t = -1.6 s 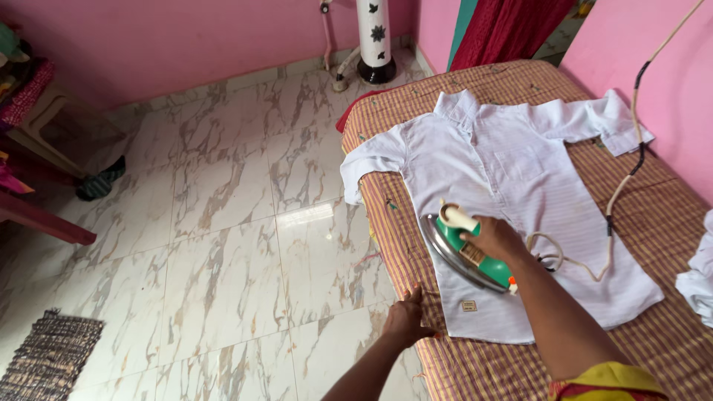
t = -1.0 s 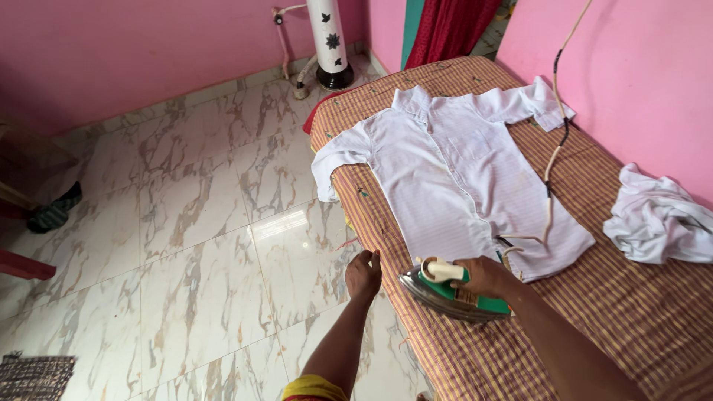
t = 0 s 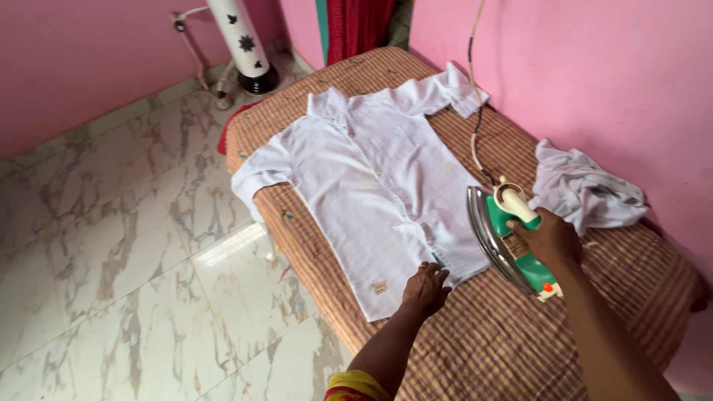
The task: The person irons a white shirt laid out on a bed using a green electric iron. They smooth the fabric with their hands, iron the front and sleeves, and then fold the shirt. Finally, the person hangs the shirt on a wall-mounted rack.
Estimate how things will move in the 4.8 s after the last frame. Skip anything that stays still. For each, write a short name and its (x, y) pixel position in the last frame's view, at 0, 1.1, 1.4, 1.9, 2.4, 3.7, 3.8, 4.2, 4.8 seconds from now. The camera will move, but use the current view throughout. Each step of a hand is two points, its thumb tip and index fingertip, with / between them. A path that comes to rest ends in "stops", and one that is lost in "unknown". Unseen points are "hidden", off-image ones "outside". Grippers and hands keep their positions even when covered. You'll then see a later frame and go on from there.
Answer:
green electric iron: (510, 242) (493, 229) (469, 225) (424, 216) (403, 180) (456, 270) (451, 260) (439, 220) (427, 168)
left hand: (447, 289)/(444, 276) (451, 284)/(451, 283) (459, 302)/(463, 286) (457, 325)/(469, 293) (426, 269)/(425, 256) (418, 313)/(418, 305) (420, 313)/(419, 310) (421, 284)/(409, 291) (381, 227)/(365, 204)
right hand: (507, 225)/(531, 224) (490, 212)/(512, 215) (466, 211)/(485, 208) (413, 197)/(432, 190) (396, 162)/(413, 156) (451, 251)/(470, 247) (444, 238)/(466, 231) (432, 200)/(450, 193) (423, 149)/(440, 143)

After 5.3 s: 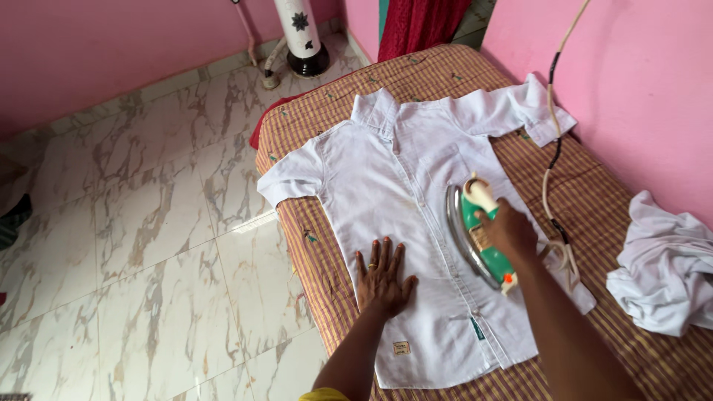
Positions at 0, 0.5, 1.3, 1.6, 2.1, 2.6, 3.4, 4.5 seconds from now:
green electric iron: (479, 234) (465, 207) (430, 131) (417, 126) (377, 112) (390, 112) (403, 111) (412, 133)
left hand: (414, 276)/(400, 243) (396, 203)/(390, 196) (380, 174)/(368, 149) stops
right hand: (477, 214)/(497, 211) (464, 193)/(489, 190) (427, 114)/(448, 110) (414, 112)/(436, 107) (369, 99)/(384, 83) (385, 105)/(397, 95) (396, 95)/(411, 86) (410, 118)/(428, 114)

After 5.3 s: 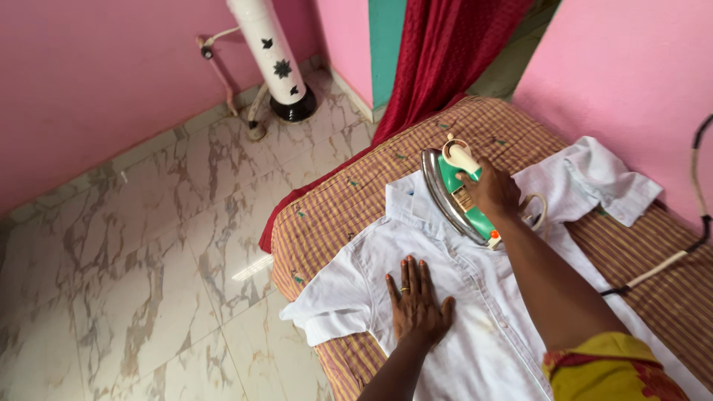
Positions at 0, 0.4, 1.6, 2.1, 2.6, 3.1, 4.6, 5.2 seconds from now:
green electric iron: (458, 194) (530, 201) (688, 245) (676, 267) (672, 266) (665, 223) stops
white collared shirt: (481, 299) (481, 299) (481, 299) (481, 299) (481, 299) (481, 299) (481, 299) (512, 301)
left hand: (450, 298)/(419, 262) (452, 297)/(421, 260) (648, 398)/(612, 338) (644, 394)/(611, 335) (627, 400)/(601, 344) outside (432, 332)/(421, 303) (409, 332)/(407, 320)
right hand: (459, 177)/(477, 165) (568, 209)/(591, 211) outside outside outside outside (501, 310)/(510, 294) (473, 320)/(478, 301)

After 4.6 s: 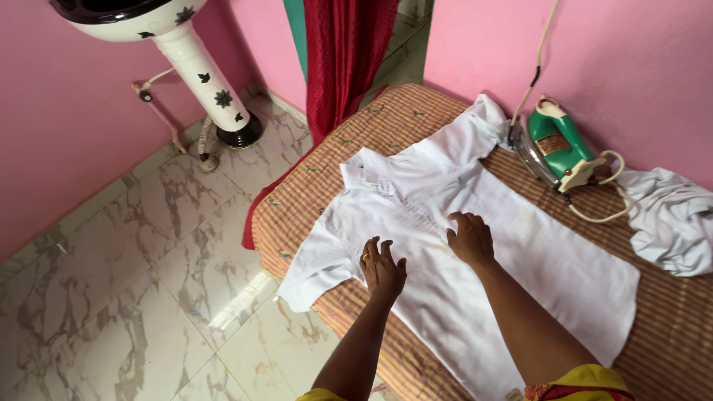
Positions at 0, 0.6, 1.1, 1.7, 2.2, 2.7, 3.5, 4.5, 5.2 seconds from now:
green electric iron: (554, 145) (554, 145) (554, 145) (519, 158) (536, 170) (566, 137) (575, 163) (574, 154) (580, 152)
white collared shirt: (468, 239) (457, 227) (452, 239) stops
left hand: (403, 262)/(389, 243) (385, 269)/(382, 261) (462, 238)/(450, 210) (506, 249)/(496, 199) (505, 249)/(497, 198) (506, 248)/(498, 198) (505, 247)/(500, 196) (504, 249)/(497, 198) (503, 251)/(493, 203)
right hand: (448, 232)/(452, 218) (432, 249)/(433, 234) (490, 195)/(497, 178) (542, 131)/(560, 111) (569, 139)/(579, 142) (605, 131)/(606, 133) (603, 172)/(611, 164) (574, 182)/(614, 162) (584, 188)/(621, 168)

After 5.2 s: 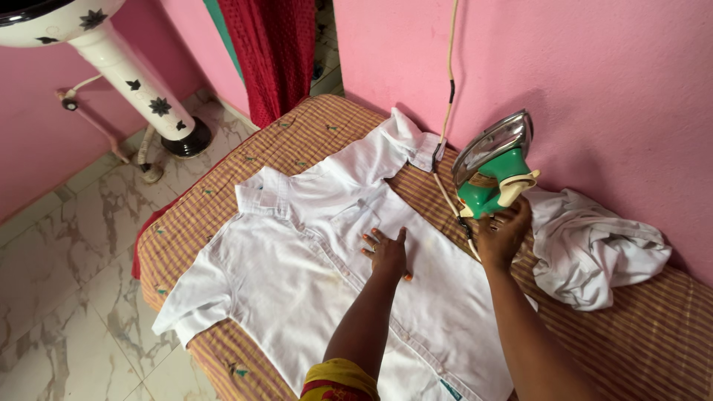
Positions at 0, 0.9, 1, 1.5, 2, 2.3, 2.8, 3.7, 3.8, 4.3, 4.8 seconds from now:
white collared shirt: (345, 278) (373, 262) (369, 260) (353, 254) (353, 256) (358, 267) (383, 277) (386, 278) (382, 280) stops
left hand: (409, 280)/(402, 227) (272, 331)/(277, 326) (248, 329)/(253, 325) (179, 344)/(162, 323) (165, 317)/(151, 308) (181, 292)/(191, 273) (237, 269)/(228, 255) (236, 223)/(236, 222) (276, 224)/(282, 217) (309, 324)/(315, 310) (300, 314)/(303, 301)
right hand: (481, 215)/(516, 194) (338, 298)/(344, 277) (319, 298)/(324, 277) (186, 343)/(184, 334) (180, 346)/(179, 327) (149, 346)/(172, 340) (265, 318)/(267, 310) (355, 326)/(347, 321) (390, 335)/(382, 327) (433, 345)/(429, 336) (466, 336)/(474, 312)

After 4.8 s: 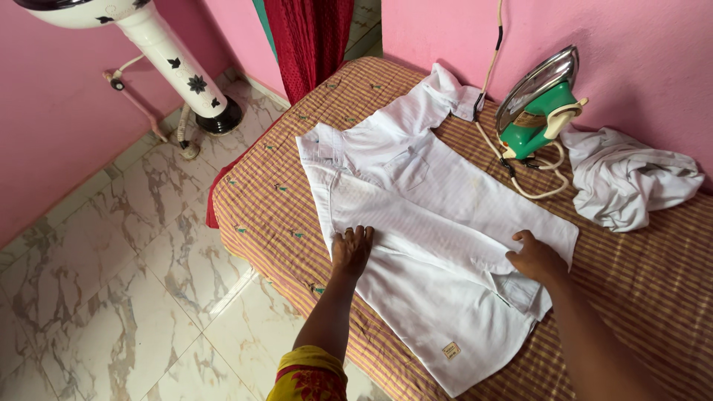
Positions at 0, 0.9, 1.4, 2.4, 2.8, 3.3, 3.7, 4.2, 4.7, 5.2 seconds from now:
white collared shirt: (429, 228) (432, 228) (428, 227) (418, 214) (415, 219) (421, 220) (415, 218) stops
left hand: (364, 244)/(365, 233) (397, 264)/(405, 252) (385, 256)/(396, 248) (339, 169)/(336, 172) (328, 172)/(332, 169) (336, 237)/(358, 226) (327, 238)/(352, 239) (344, 230)/(359, 231) (344, 234)/(360, 212) (343, 241)/(362, 217)
right hand: (513, 256)/(518, 237) (488, 289)/(489, 260) (465, 279)/(474, 249) (394, 233)/(403, 220) (379, 237)/(383, 216) (469, 270)/(468, 242) (483, 305)/(473, 274) (410, 284)/(418, 257) (403, 277)/(437, 274) (433, 299)/(467, 302)

